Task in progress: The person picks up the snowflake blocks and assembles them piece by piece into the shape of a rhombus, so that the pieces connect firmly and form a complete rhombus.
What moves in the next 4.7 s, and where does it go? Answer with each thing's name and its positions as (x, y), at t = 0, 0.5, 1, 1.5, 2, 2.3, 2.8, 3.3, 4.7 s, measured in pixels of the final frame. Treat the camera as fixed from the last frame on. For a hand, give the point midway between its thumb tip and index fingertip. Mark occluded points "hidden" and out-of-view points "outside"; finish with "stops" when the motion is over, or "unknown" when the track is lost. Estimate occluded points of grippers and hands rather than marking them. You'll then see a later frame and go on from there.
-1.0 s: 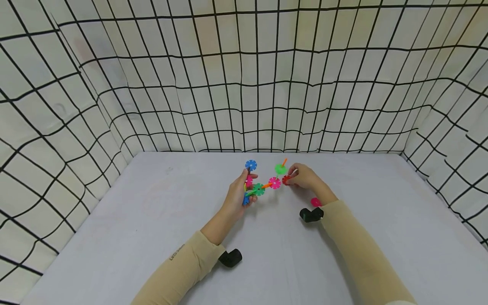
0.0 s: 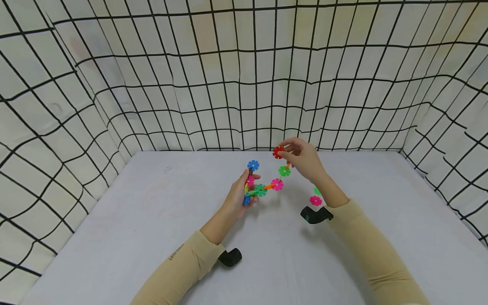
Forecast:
red snowflake block: (278, 152) (269, 160) (270, 162) (269, 166) (267, 167) (267, 167) (264, 166) (262, 168) (260, 166)
right hand: (270, 149) (261, 158) (263, 162) (261, 166) (259, 167) (258, 167) (256, 167) (254, 167) (285, 164)

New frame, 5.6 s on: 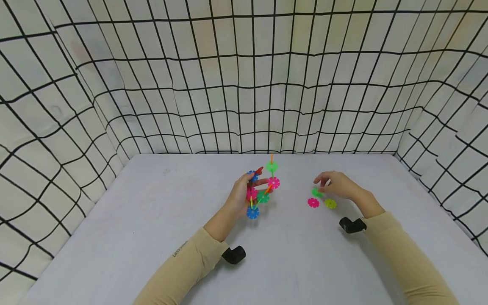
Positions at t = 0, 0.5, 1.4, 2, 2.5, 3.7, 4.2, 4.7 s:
green snowflake block: (316, 192) (316, 191) (303, 166) (278, 161) (275, 163) (270, 166) stops
right hand: (306, 187) (307, 192) (294, 164) (269, 159) (265, 161) (261, 164) (263, 162) (267, 161)

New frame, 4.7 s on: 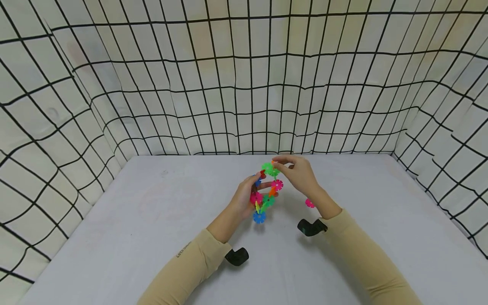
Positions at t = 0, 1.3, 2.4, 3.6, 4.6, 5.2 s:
green snowflake block: (268, 169) (267, 171) (268, 172) (271, 175) stops
pink snowflake block: (310, 203) (311, 202) (310, 198) (283, 168) (281, 174) (279, 174)
right hand: (264, 162) (300, 199) (301, 195) (274, 167) (274, 173) (273, 173)

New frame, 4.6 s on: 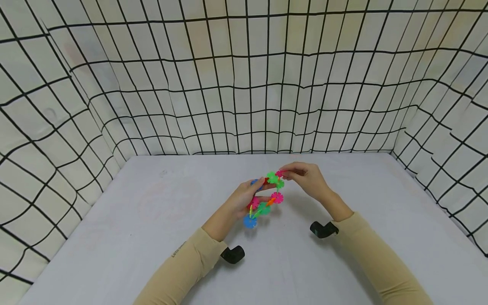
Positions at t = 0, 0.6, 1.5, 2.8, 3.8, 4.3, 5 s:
green snowflake block: (271, 177) (271, 177) (271, 179) (271, 179) (273, 177) (272, 177) (262, 173)
pink snowflake block: (280, 174) (279, 174) (279, 174) (279, 175) (280, 174) (281, 172) (267, 167)
left hand: (260, 180) (257, 178) (258, 181) (259, 179) (260, 178) (259, 178) (249, 175)
right hand: (273, 172) (272, 172) (272, 173) (273, 173) (273, 172) (285, 167) (313, 195)

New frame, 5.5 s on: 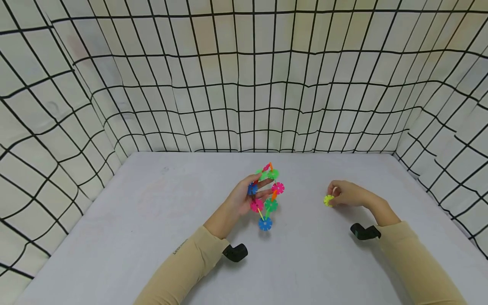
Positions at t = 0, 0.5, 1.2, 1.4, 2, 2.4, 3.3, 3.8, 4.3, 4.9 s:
multicolored snowflake block assembly: (268, 197) (272, 199) (274, 202) (273, 203) (272, 202) (273, 202) (273, 205) (273, 206) (274, 208) (272, 205)
green snowflake block: (263, 175) (265, 175) (268, 176) (268, 176) (268, 177) (271, 180) (275, 183) (276, 184) (278, 186) (273, 182)
pink snowflake block: (267, 168) (268, 166) (271, 168) (271, 168) (270, 169) (271, 170) (276, 173) stops
yellow snowflake block: (329, 200) (311, 173) (282, 159) (279, 161) (276, 163) (277, 164) (281, 168) stops
left hand: (251, 176) (257, 175) (261, 175) (260, 175) (260, 173) (262, 173) (266, 177) (267, 179) (269, 180) (269, 176)
right hand: (318, 199) (299, 171) (272, 155) (269, 156) (265, 158) (264, 158) (268, 162) stops

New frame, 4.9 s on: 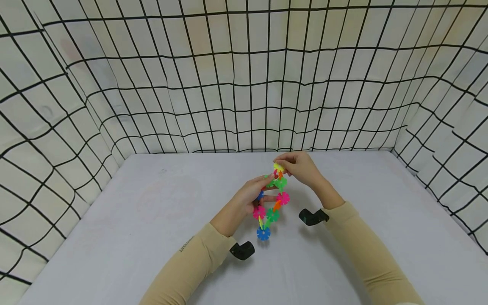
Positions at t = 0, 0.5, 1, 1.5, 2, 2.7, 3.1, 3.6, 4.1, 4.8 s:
green snowflake block: (271, 181) (273, 182) (274, 180) (275, 180) (273, 179) (273, 180) (272, 181) (268, 177) (263, 179) (260, 181)
pink snowflake block: (276, 174) (278, 172) (277, 171) (278, 170) (276, 169) (277, 171) (276, 171) (271, 168) (266, 170) (262, 172)
yellow snowflake block: (279, 168) (281, 166) (280, 162) (280, 161) (278, 163) (279, 166) (276, 166) (273, 161) (269, 163) (263, 165)
left hand: (267, 176) (267, 176) (267, 174) (268, 173) (265, 171) (266, 174) (265, 173) (261, 170) (256, 171) (254, 173)
right hand: (266, 163) (269, 160) (269, 156) (270, 155) (268, 157) (269, 160) (267, 160) (270, 160) (259, 171) (257, 174)

